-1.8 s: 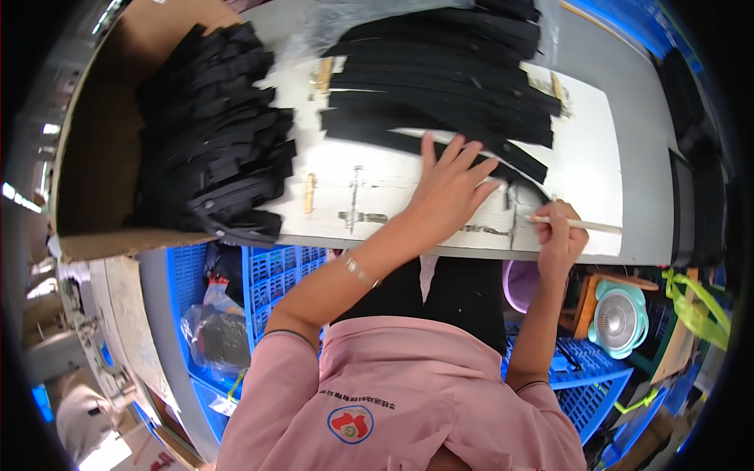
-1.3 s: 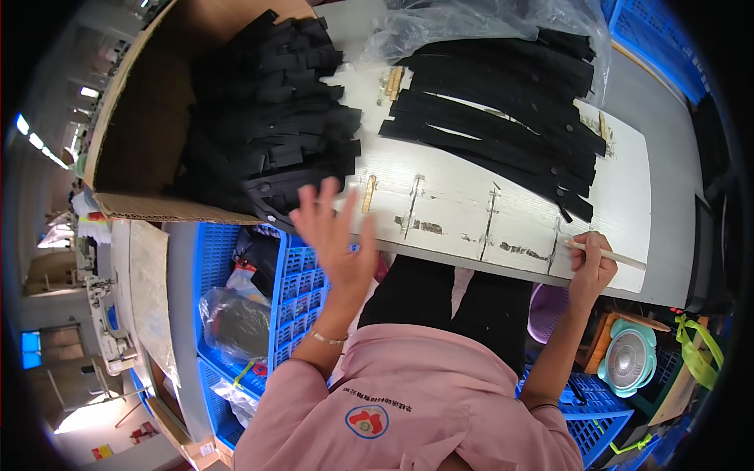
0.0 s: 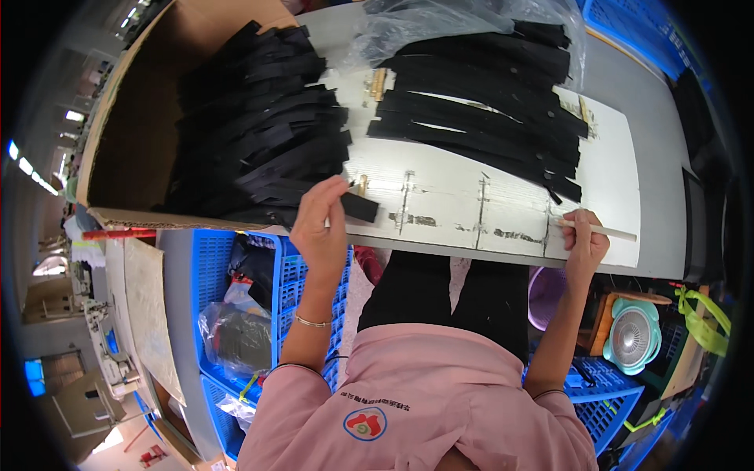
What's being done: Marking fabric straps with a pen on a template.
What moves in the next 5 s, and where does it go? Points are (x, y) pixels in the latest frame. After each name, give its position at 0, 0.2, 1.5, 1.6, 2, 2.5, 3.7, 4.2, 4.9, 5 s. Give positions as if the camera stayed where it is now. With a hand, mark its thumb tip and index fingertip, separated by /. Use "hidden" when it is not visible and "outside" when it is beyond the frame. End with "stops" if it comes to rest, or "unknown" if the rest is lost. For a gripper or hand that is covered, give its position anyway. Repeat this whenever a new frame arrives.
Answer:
white marking pen: (595, 230) (596, 231) (574, 275) (575, 274) (552, 273) (456, 201) (525, 215) stops
black zipper strap: (289, 192) (359, 190) (471, 208) (472, 208) (468, 208) (466, 210) (468, 208) (466, 208) (471, 208) (473, 207)
left hand: (337, 198)/(342, 184) (422, 212)/(440, 193) (424, 234)/(400, 188) (418, 236)/(389, 190) (417, 236)/(385, 189) (423, 236)/(398, 190) (419, 233)/(395, 191) (476, 259)/(465, 206) (478, 254)/(470, 211) (477, 253)/(470, 211)
right hand: (581, 211)/(566, 217) (578, 211)/(562, 216) (562, 254)/(580, 228) (563, 253)/(580, 228) (545, 242)/(550, 217) (422, 192)/(420, 190) (492, 200)/(482, 203) (501, 199)/(494, 202) (495, 204)/(490, 213) (492, 205)/(489, 215)

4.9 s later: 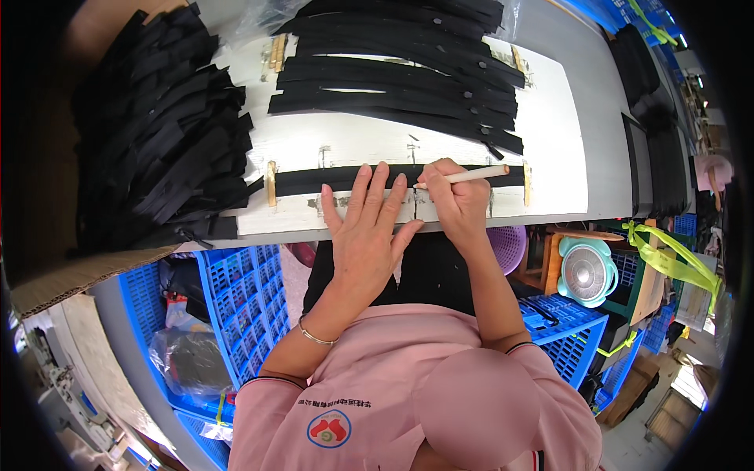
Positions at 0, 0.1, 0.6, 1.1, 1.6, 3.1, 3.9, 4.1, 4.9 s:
white marking pen: (464, 177) (463, 176) (536, 171) (524, 173) (520, 171) (535, 174) (511, 233) (515, 234) (388, 164)
black zipper strap: hidden hidden hidden hidden hidden (168, 202) (405, 175) stops
left hand: (416, 225)/(400, 180) (414, 225)/(399, 180) (408, 219)/(398, 180) (471, 187)/(472, 174) (466, 183)/(470, 170) (247, 197)/(246, 184) (400, 205)/(403, 176) (362, 215)/(345, 179) (340, 212)/(317, 178)
right hand: (428, 169)/(423, 179) (425, 171)/(421, 181) (513, 157)/(497, 166) (501, 159)/(488, 168) (497, 166)/(487, 174) (513, 159)/(499, 169) (504, 200)/(514, 179) (512, 200)/(516, 181) (346, 163)/(343, 161)

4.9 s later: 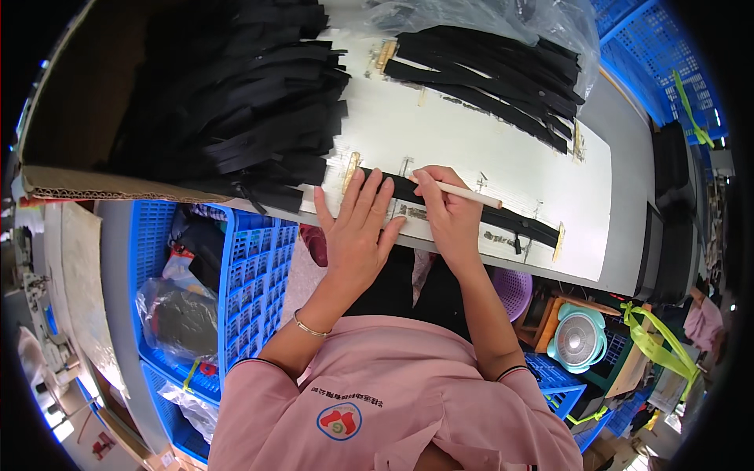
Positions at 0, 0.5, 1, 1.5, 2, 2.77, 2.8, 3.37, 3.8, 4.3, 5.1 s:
white marking pen: (456, 191) (449, 192) (446, 196) (517, 218) (514, 215) (510, 218) (516, 223) (564, 234) (556, 232) (552, 230) (568, 242)
black zipper strap: (462, 205) (462, 203) (460, 206) (455, 204) (457, 205) (455, 206) (457, 204) (461, 207) (458, 209) (454, 205) (471, 160)
left hand: (395, 220)/(388, 183) (398, 220)/(386, 185) (397, 220)/(386, 185) (390, 221)/(382, 185) (455, 247)/(457, 206) (451, 244)/(455, 208) (451, 244)/(453, 208) (492, 240)/(500, 219) (513, 229)/(518, 224) (509, 228)/(517, 218) (374, 164)/(378, 136)
right hand: (422, 178)/(416, 175) (417, 178)/(413, 178) (411, 187)/(406, 192) (487, 197)/(476, 201) (491, 196)/(480, 198) (486, 210)/(476, 217) (489, 212)/(479, 220) (547, 215)/(535, 218) (540, 215)/(528, 219) (534, 221)/(524, 225) (555, 223)/(541, 227)

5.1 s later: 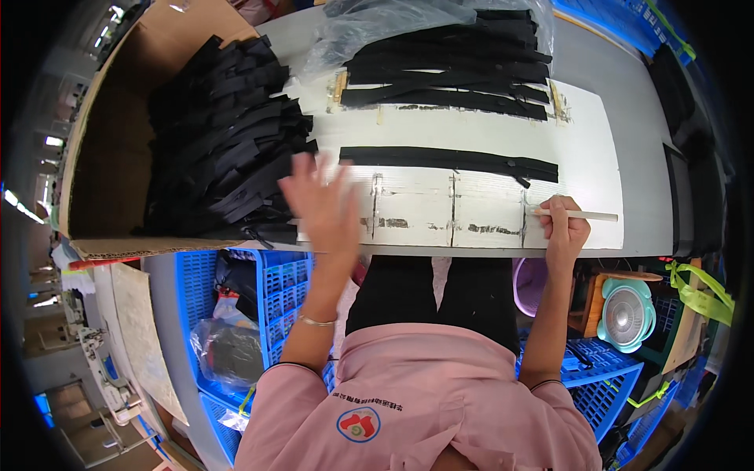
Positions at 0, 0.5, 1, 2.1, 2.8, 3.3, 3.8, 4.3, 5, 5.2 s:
white marking pen: (575, 214) (570, 211) (568, 210) (491, 249) (547, 265) (480, 212) (430, 200) (425, 203) (504, 206) (502, 206)
black zipper strap: hidden hidden hidden (379, 211) (449, 202) (441, 204) stops
left hand: (352, 187)/(346, 162) (369, 181)/(369, 177) (290, 191)/(286, 186) (470, 204)/(470, 196) (384, 232)/(367, 202) (388, 235)/(370, 204) (393, 235)/(373, 204) (389, 234)/(374, 203) (387, 236)/(371, 204) (426, 241)/(415, 202)
right hand: (555, 198)/(543, 206) (549, 194)/(539, 202) (547, 196)/(537, 203) (485, 231)/(489, 209) (546, 236)/(553, 216) (446, 196)/(436, 186) (394, 195)/(394, 193) (390, 203)/(390, 206) (475, 192)/(468, 197) (473, 193)/(467, 199)

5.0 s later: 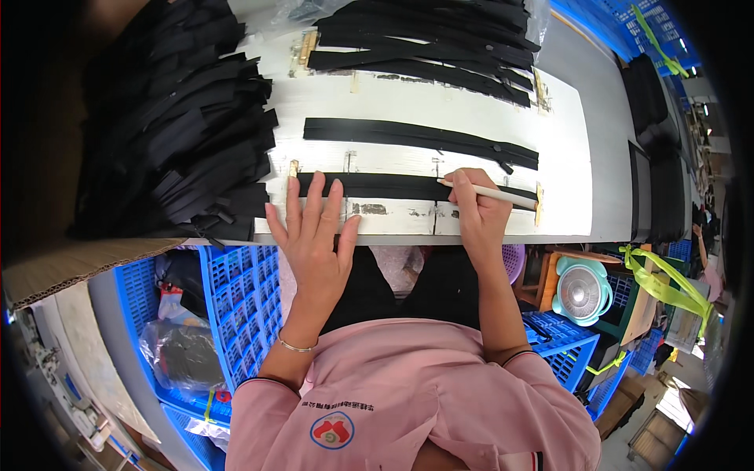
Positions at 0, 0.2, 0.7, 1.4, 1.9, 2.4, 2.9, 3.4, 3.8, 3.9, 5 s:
white marking pen: (488, 192) (486, 192) (483, 194) (552, 204) (537, 201) (537, 202) (400, 316) (529, 250) (517, 223) (516, 219) hidden
black zipper strap: (424, 137) (424, 137) (424, 137) (424, 137) (424, 137) (424, 137) (424, 137) (424, 137) (424, 137) (423, 118) (418, 90)
black zipper strap: (419, 187) (418, 189) (418, 189) (418, 189) (417, 189) (415, 191) (417, 181) (416, 175) (417, 162) (417, 140) (414, 113)
left hand: (355, 221)/(338, 186) (402, 227)/(393, 184) (424, 225)/(419, 195) (417, 224)/(417, 195) (486, 205)/(489, 191) (483, 205)/(488, 191) (488, 200)/(491, 192) (489, 203)/(492, 192) (470, 211)/(465, 168) (467, 187)/(462, 144) (246, 214)/(246, 198)
right hand: (458, 176)/(448, 180) (456, 176)/(447, 182) (453, 180)/(444, 189) (528, 187)/(515, 191) (513, 187)/(506, 188) (515, 194)/(505, 201) (394, 323)/(386, 307) (491, 236)/(505, 203) (503, 208)/(510, 189) (503, 203)/(511, 184) unknown

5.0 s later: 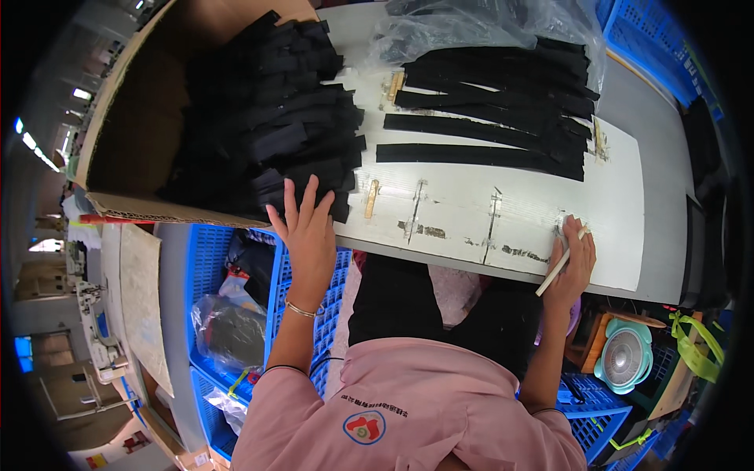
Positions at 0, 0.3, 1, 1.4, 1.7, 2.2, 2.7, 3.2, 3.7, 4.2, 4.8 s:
white marking pen: hidden hidden (524, 246) (537, 243) (556, 260) (547, 286) (569, 285) (481, 216) (465, 214) (470, 216) (474, 224)
black zipper strap: hidden (271, 187) (410, 202) (430, 201) (461, 214) (475, 226) (483, 228) stops
black zipper strap: hidden hidden (379, 190) (362, 171) stops
left hand: (328, 218)/(331, 204) (346, 192)/(345, 191) (500, 222)/(506, 201) (425, 196)/(423, 174) (429, 214)/(432, 206) (439, 253)/(442, 217) (418, 244)/(410, 209) (428, 244)/(417, 209) (428, 244)/(411, 206) stops

